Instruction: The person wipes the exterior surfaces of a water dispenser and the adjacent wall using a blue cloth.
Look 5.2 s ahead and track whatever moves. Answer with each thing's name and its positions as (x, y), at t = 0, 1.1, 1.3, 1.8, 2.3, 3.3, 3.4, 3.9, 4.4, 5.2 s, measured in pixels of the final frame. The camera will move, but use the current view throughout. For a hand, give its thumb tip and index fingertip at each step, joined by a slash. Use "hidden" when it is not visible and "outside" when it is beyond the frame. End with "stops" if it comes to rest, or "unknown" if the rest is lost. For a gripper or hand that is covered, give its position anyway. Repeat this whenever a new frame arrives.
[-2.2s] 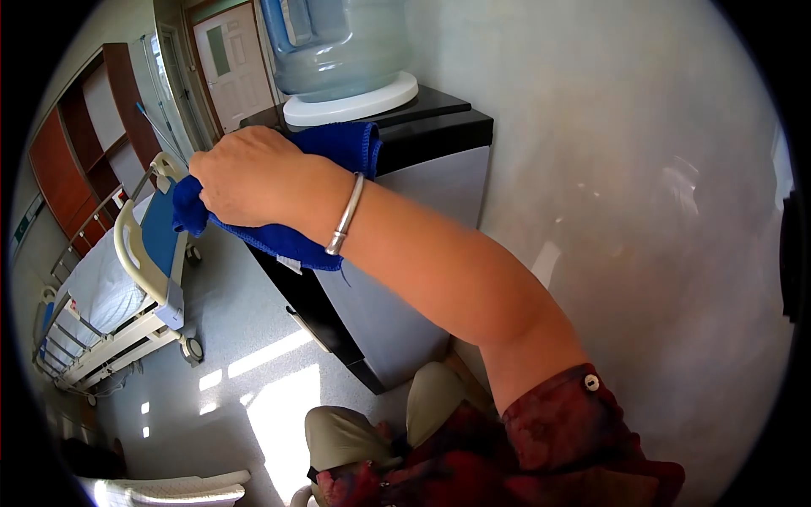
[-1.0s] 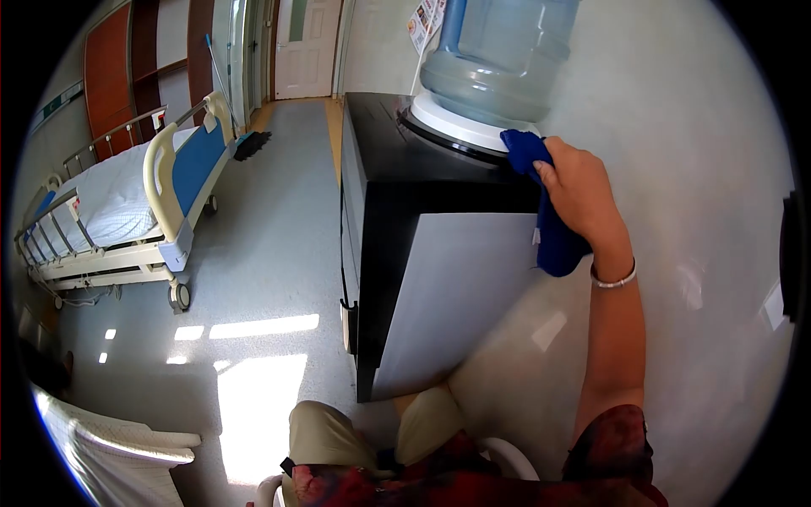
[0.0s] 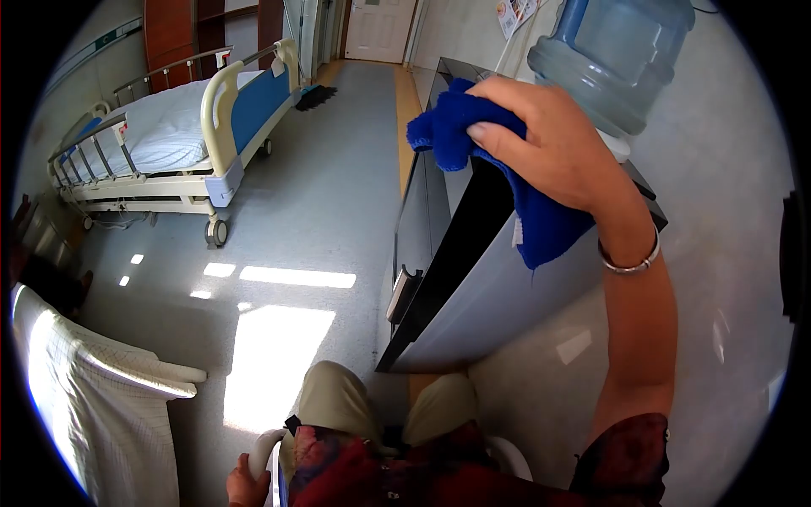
blue cloth: (513, 171) (479, 274) (459, 323) (485, 249) (413, 329) (414, 287) (409, 296) (421, 339) (558, 281) (385, 350)
right hand: (482, 130)/(481, 116) (445, 296)/(425, 279) (439, 335)/(419, 324) (466, 270)/(452, 248) (390, 337)/(387, 318) (380, 294)/(385, 289) (379, 302)/(383, 298) (405, 360)/(397, 350) (564, 288)/(571, 269) (412, 339)/(399, 331)

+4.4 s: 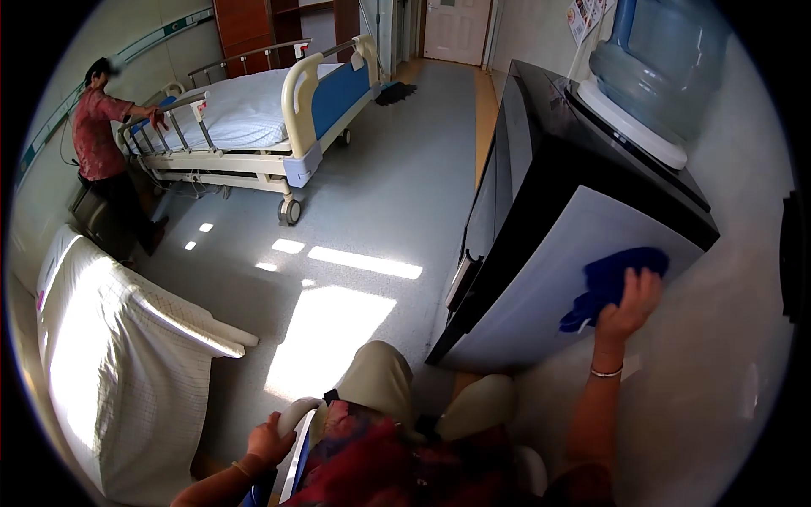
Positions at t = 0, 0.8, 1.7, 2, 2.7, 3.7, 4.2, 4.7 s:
blue cloth: (611, 284) (439, 341) (628, 177) (588, 170) (563, 99) (691, 228) hidden hidden
right hand: (616, 292)/(625, 273) (467, 334)/(455, 324) (640, 195)/(642, 148) (602, 139)/(586, 106) (541, 78)/(543, 85) (695, 211)/(679, 188) unknown

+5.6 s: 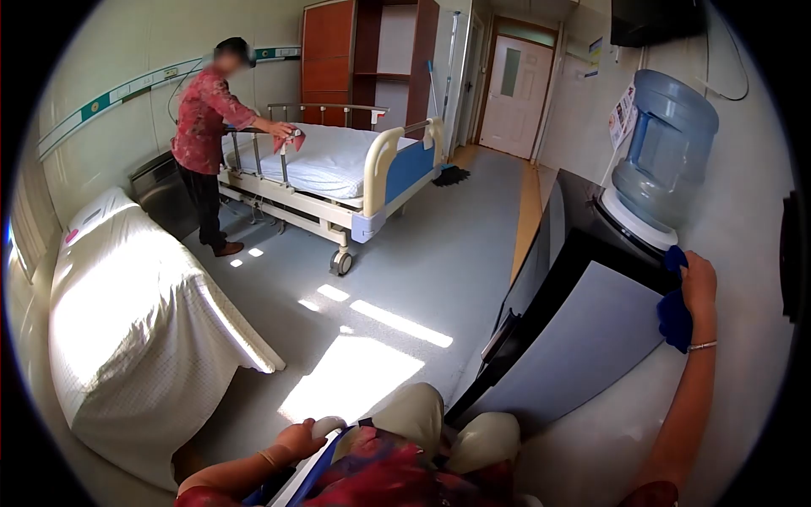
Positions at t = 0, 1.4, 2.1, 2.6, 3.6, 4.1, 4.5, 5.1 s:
blue cloth: (675, 304) (588, 227) (587, 226) (574, 237) (578, 250) (599, 264) (600, 211) (590, 186)
left hand: (326, 441)/(311, 426) (327, 439)/(315, 425) (328, 441)/(316, 423) (505, 351)/(515, 310) (606, 261)/(598, 229) (607, 226)/(585, 226) (595, 189)/(580, 189) (583, 175)/(574, 171)
right hand: (680, 264)/(683, 254) (576, 200)/(573, 194) (567, 198)/(575, 189) (574, 217)/(572, 199) (667, 247)/(663, 246) (678, 247)/(679, 243) (681, 253)/(685, 238) (669, 239)/(668, 235)

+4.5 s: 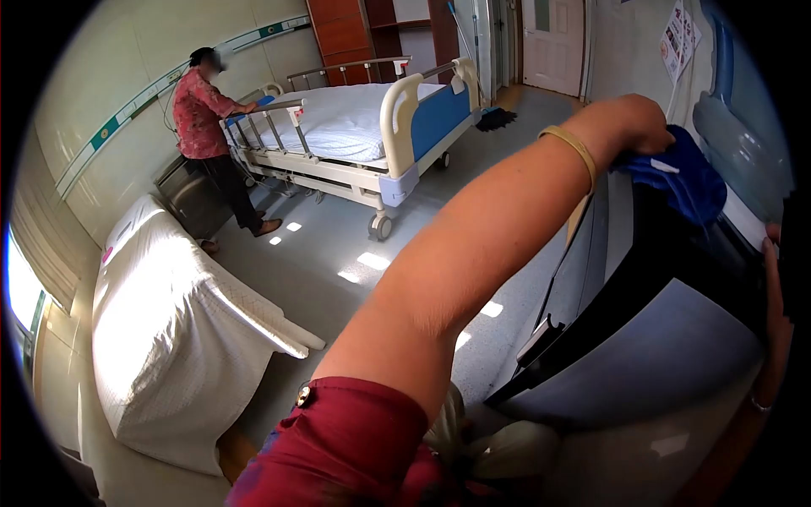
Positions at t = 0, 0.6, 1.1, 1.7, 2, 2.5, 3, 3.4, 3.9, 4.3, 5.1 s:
blue cloth: (678, 175) (657, 131) (615, 124) (565, 249) (566, 307) (684, 282) (713, 295) (689, 278) (689, 277) (704, 338) (670, 388)
left hand: (670, 140)/(648, 138) (646, 115)/(633, 109) (597, 109)/(604, 124) (581, 247)/(586, 247) (590, 293)/(594, 270) (712, 224)/(701, 198) (750, 276)/(737, 258) (729, 251)/(716, 225) (687, 291)/(733, 264) (701, 373)/(723, 360) (659, 415)/(695, 408)
right hand: (773, 253)/(777, 230) (771, 243)/(768, 230) (774, 247)/(771, 236) (770, 240)/(770, 243) (769, 238)/(770, 249) (770, 238)/(771, 248) (771, 245)/(769, 246) (773, 246)/(770, 240) (771, 241)/(768, 243) (774, 247)/(770, 247) (784, 290)/(775, 282)

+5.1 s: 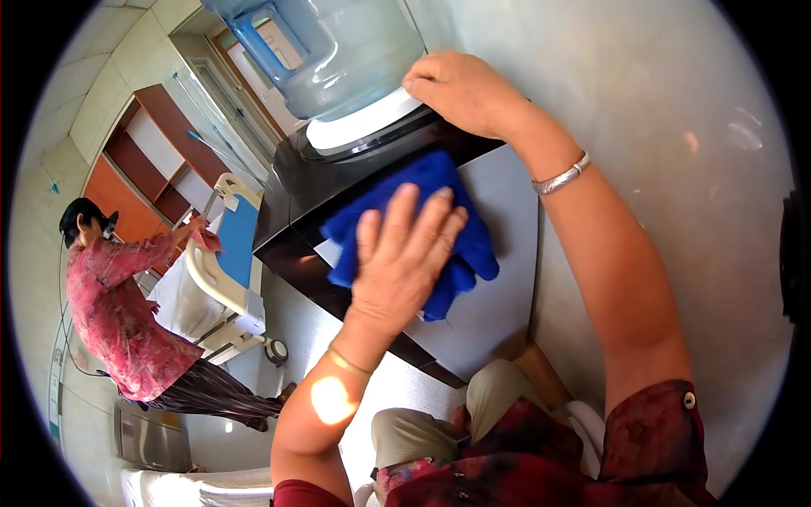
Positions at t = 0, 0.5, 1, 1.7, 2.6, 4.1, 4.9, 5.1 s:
blue cloth: (409, 231) (387, 168) (454, 100) (497, 132) (518, 135) (546, 64) (559, 250) (588, 184)
left hand: (438, 248)/(451, 213) (383, 154)/(366, 123) (434, 93)/(432, 73) (374, 186)/(336, 168) (358, 195)/(324, 182) (405, 37)/(380, 33) (360, 84)/(329, 77) (306, 104)/(277, 94)
right hand: (407, 85)/(419, 88) (421, 60)/(430, 77) (436, 123)/(433, 88) (501, 74)/(512, 93) (517, 107)/(496, 118) (548, 64)/(547, 47) (559, 244)/(567, 221) (578, 170)/(591, 144)

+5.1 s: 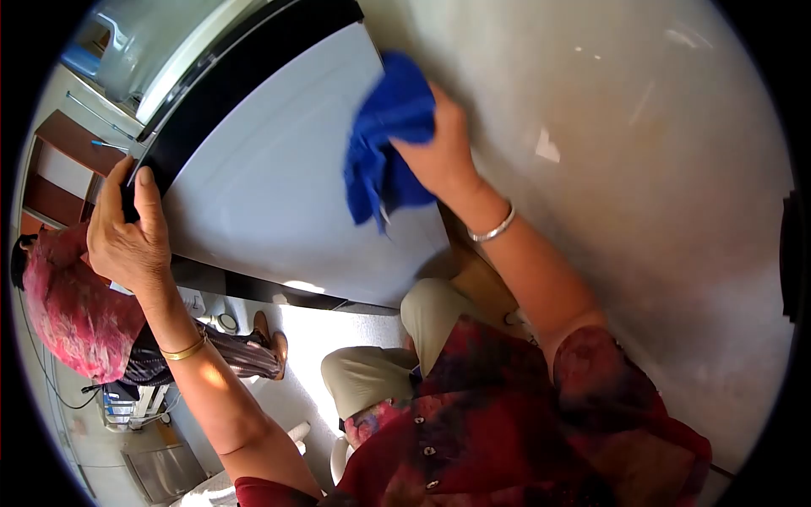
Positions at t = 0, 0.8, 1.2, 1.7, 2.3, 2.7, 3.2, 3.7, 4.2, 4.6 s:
blue cloth: (389, 137) (418, 264) (342, 243) (268, 456) outside outside (210, 486) (268, 501) (277, 471) (271, 461)
left hand: (143, 165)/(128, 158) (158, 278)/(135, 269) (154, 309)/(127, 300) (162, 473)/(135, 449) outside/(162, 491) outside (187, 490)/(168, 471) (192, 480)/(187, 479) (200, 484)/(195, 486) (184, 491)/(178, 484)
right hand: (376, 127)/(391, 98) (411, 260)/(420, 236) (303, 234)/(373, 172) (264, 456)/(229, 460) outside (193, 502)/(196, 502) (187, 490)/(191, 482) outside (260, 492)/(263, 479) (249, 484)/(251, 464)

